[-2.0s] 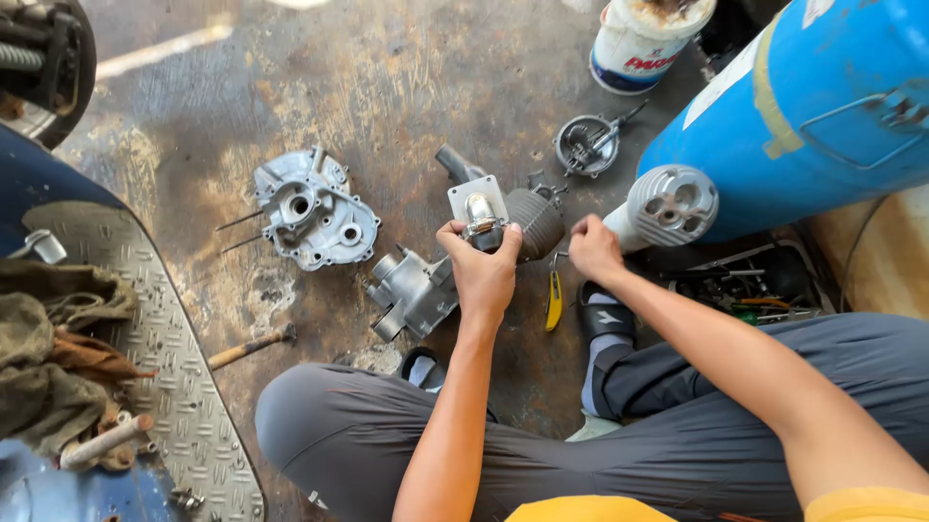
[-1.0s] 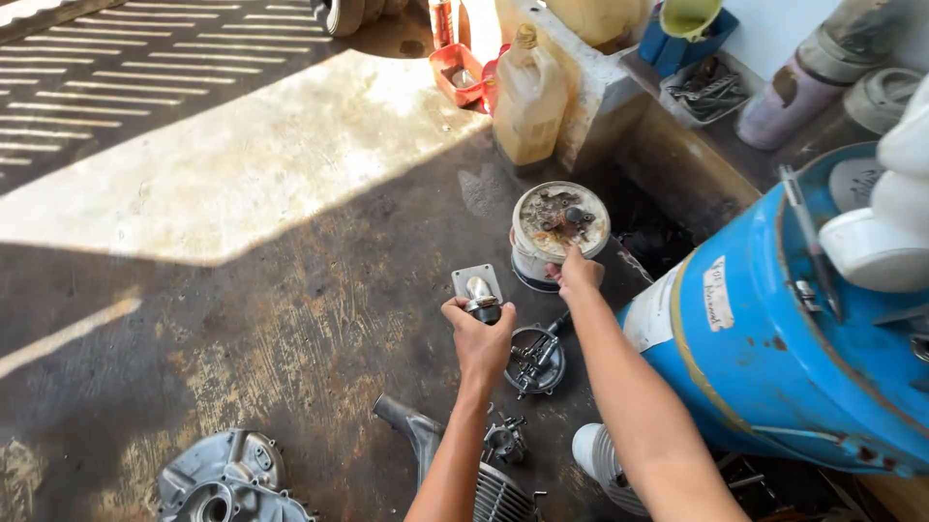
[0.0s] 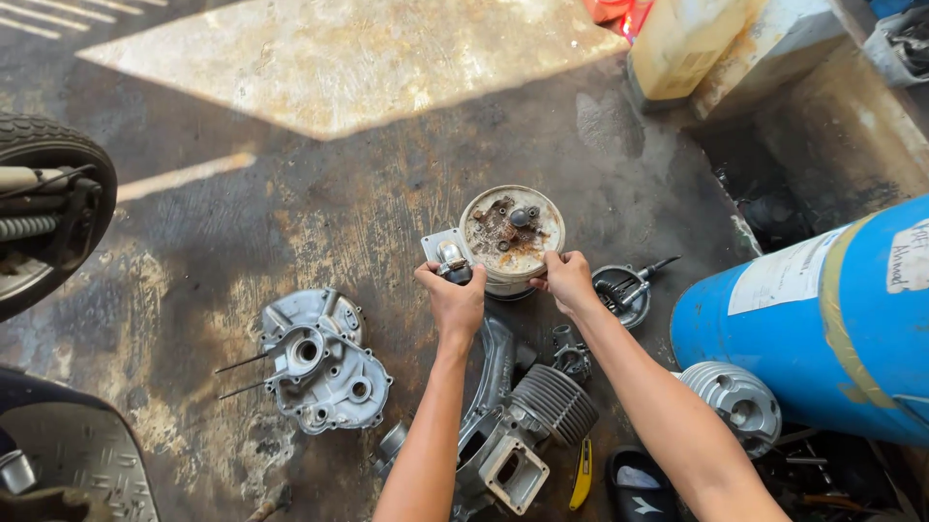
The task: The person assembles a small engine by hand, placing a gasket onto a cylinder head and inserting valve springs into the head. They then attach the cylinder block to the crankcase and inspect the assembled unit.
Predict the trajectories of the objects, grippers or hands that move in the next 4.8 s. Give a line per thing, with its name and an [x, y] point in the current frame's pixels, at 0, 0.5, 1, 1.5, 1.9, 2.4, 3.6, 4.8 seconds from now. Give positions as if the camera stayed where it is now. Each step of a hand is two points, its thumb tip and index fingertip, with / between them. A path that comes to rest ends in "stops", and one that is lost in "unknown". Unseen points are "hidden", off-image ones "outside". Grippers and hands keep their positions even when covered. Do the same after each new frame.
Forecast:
metal intake elbow with square flange: [449, 255] [437, 258] [438, 261] [439, 243] [433, 236] [437, 227] [441, 239] [444, 242]
white plastic parts bucket: [509, 249] [503, 258] [505, 261] [505, 261] [505, 261] [505, 261] [511, 272] [511, 267]
rust-stained round bucket lid: [511, 231] [501, 240] [502, 244] [510, 223] [566, 180] [578, 228] [563, 225] [563, 225]
left hand: [478, 267]/[438, 267] [466, 262]/[431, 272] [467, 260]/[433, 273] [468, 243]/[433, 254] [466, 236]/[430, 249] [464, 225]/[433, 237] [468, 243]/[439, 253] [474, 251]/[443, 259]
right hand: [547, 254]/[554, 259] [544, 257]/[563, 239] [550, 256]/[552, 242] [559, 234]/[563, 222] [615, 201]/[620, 193] [612, 252]/[620, 246] [542, 236]/[536, 231] [543, 242]/[537, 229]

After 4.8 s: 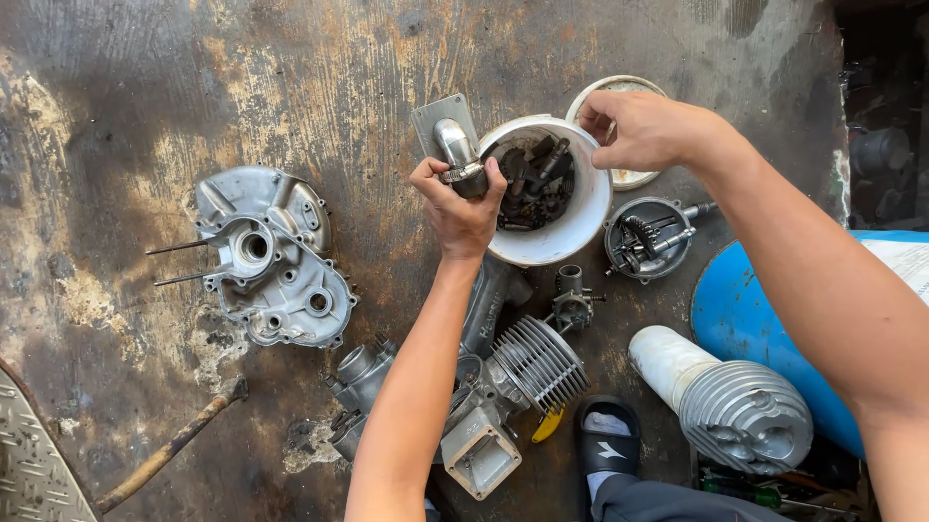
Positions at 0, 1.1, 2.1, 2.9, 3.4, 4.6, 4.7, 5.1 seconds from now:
metal intake elbow with square flange: [453, 144] [441, 145] [453, 133] [485, 164] [516, 183] hidden hidden hidden
white plastic parts bucket: [540, 190] [531, 191] [529, 172] stops
flat gray gasket plate: hidden hidden [534, 208] [581, 183] [586, 181] [474, 480] [471, 494] [478, 478]
left hand: [494, 164]/[447, 168] [473, 167]/[435, 166] [483, 135]/[438, 141] [496, 194]/[474, 171] [518, 201]/[506, 183] [431, 470]/[438, 449] [440, 489]/[445, 463] [442, 491]/[448, 468]
right hand: [595, 162]/[593, 135] [594, 153]/[594, 115] [557, 190]/[537, 199] [604, 167]/[579, 177] [612, 166]/[586, 175] [507, 496]/[491, 461] outside/[511, 473] [520, 475]/[516, 460]

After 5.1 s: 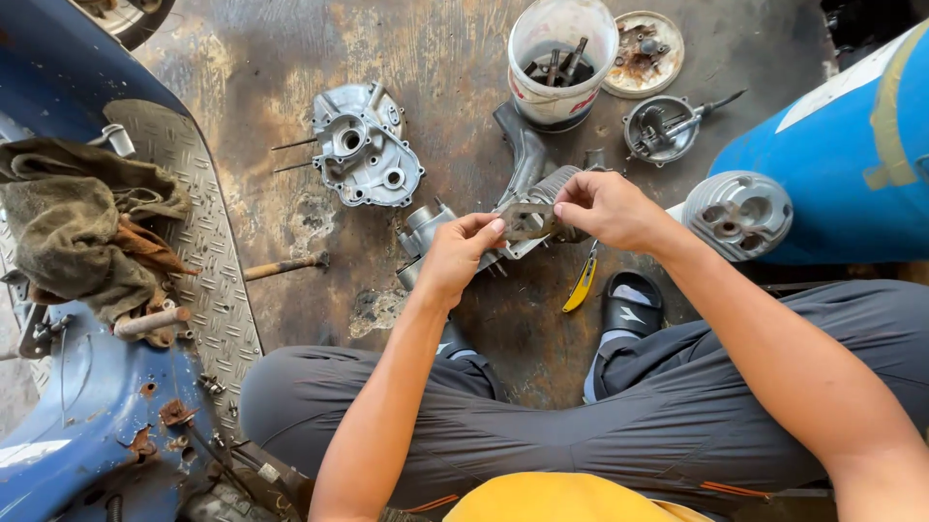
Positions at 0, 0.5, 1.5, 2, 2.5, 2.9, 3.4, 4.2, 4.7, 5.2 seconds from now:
flat gray gasket plate: [528, 222] [531, 212] [544, 226] [533, 222] [541, 206] [547, 210] [557, 212] [542, 211] [563, 224] [544, 281]
left hand: [499, 225]/[503, 218] [504, 221]/[509, 215] [528, 228]/[531, 217] [514, 218]/[519, 215] [540, 235]/[539, 223] [544, 229]/[547, 224] [549, 234]/[540, 225] [534, 237]/[530, 229] [514, 209]/[514, 191] [474, 183]/[487, 182]
right hand: [563, 212]/[560, 210] [564, 210]/[558, 207] [571, 221]/[562, 217] [563, 226]/[555, 214] [570, 212]/[566, 214] [570, 212]/[559, 222] [566, 228]/[561, 225] [573, 205]/[566, 215] [590, 209]/[586, 213] [554, 274]/[560, 277]

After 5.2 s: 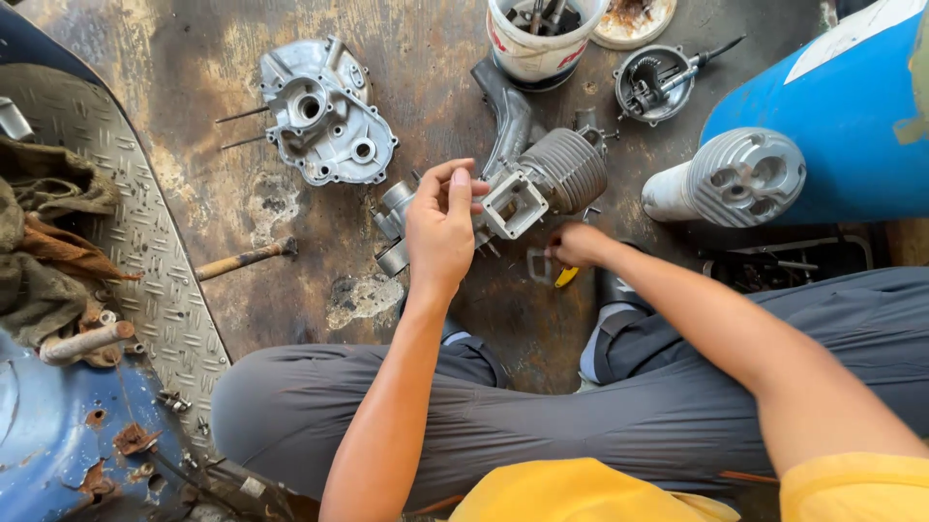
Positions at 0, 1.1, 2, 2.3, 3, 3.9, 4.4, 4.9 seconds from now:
flat gray gasket plate: [540, 264] hidden [517, 254] stops
green and black screwdriver: hidden hidden [707, 315] [707, 315] hidden [738, 321] [730, 324] [752, 330]
left hand: [460, 174]/[475, 171] [633, 199]/[632, 202] [767, 322]/[757, 319] [717, 321]/[708, 316] [702, 334]/[701, 324] [690, 336]/[688, 327] [667, 320]/[674, 294] [686, 264]/[700, 247]
right hand: [550, 256]/[557, 259] [652, 249]/[647, 249] outside/[923, 419] [893, 424]/[879, 402] outside [830, 400]/[825, 386] [806, 381]/[802, 363] [803, 362]/[798, 346]

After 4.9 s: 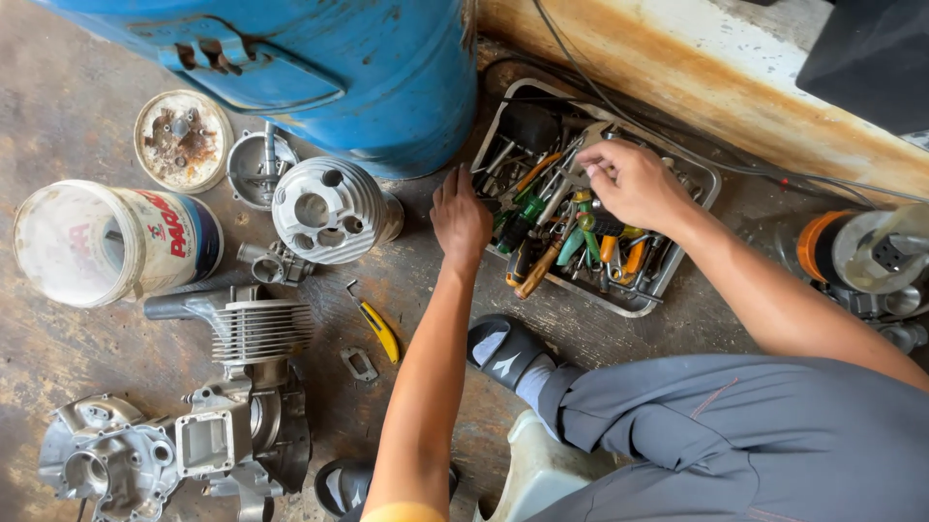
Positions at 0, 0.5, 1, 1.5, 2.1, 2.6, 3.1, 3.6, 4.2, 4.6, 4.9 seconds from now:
green and black screwdriver: [520, 220] [520, 220] [521, 212] [510, 190] [501, 182] [499, 190] [511, 203] [506, 203] [517, 203] [514, 209] [495, 234]
yellow and black screwdriver: [611, 223] [611, 223] [593, 212] [590, 196] [591, 189] [583, 194] hidden hidden hidden hidden hidden
left hand: [473, 194]/[466, 168] [474, 181]/[473, 178] [534, 252]/[507, 192] [508, 211]/[494, 186] [496, 195]/[477, 182] [522, 234]/[508, 223] [509, 247]/[510, 230] [518, 248]/[510, 232] [527, 222]/[528, 230] [516, 242]/[512, 239] [489, 236]/[488, 238]
right hand: [596, 176]/[582, 165] [605, 165]/[590, 152] [580, 187]/[574, 170] [600, 210]/[592, 197] [606, 198]/[596, 181] [591, 195]/[577, 177] [601, 214]/[553, 199] [599, 208]/[558, 199] [600, 208]/[562, 197] [601, 201]/[559, 193] [603, 198]/[568, 190]

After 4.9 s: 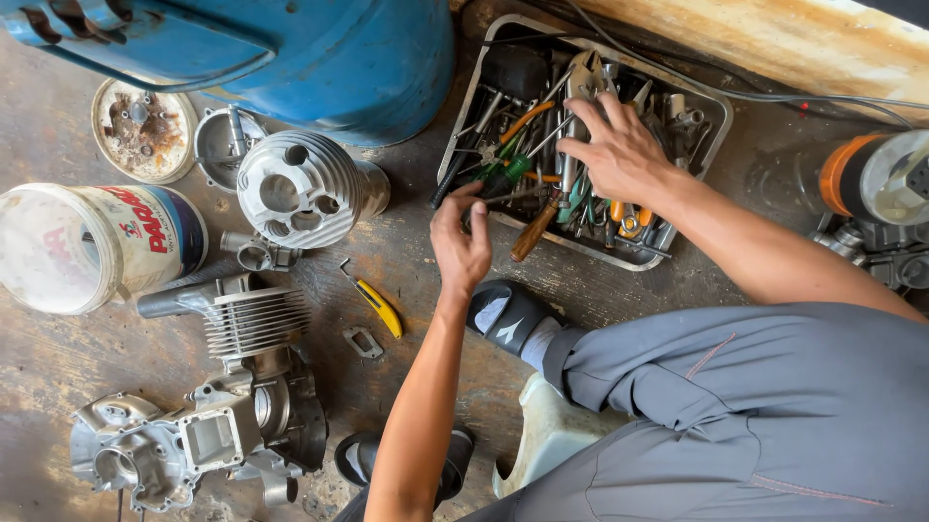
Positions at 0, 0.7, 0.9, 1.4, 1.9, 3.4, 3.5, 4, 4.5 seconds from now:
thin metal rod tool: hidden [485, 244] [413, 318] outside [180, 393] [179, 387] [177, 389] [164, 418] [184, 417]
left hand: [480, 203]/[480, 205] [465, 282]/[459, 274] [405, 382]/[385, 363] [165, 521]/[157, 500] [225, 386]/[214, 380] [221, 383]/[219, 387] [217, 384]/[215, 390] [212, 393]/[207, 401] [215, 396]/[202, 394]
right hand: [604, 152]/[565, 145] [531, 183]/[521, 187] [440, 243]/[437, 249] outside [165, 417]/[174, 408] [172, 404]/[196, 401] [174, 407]/[193, 400] [149, 485]/[151, 438] [177, 462]/[162, 444]

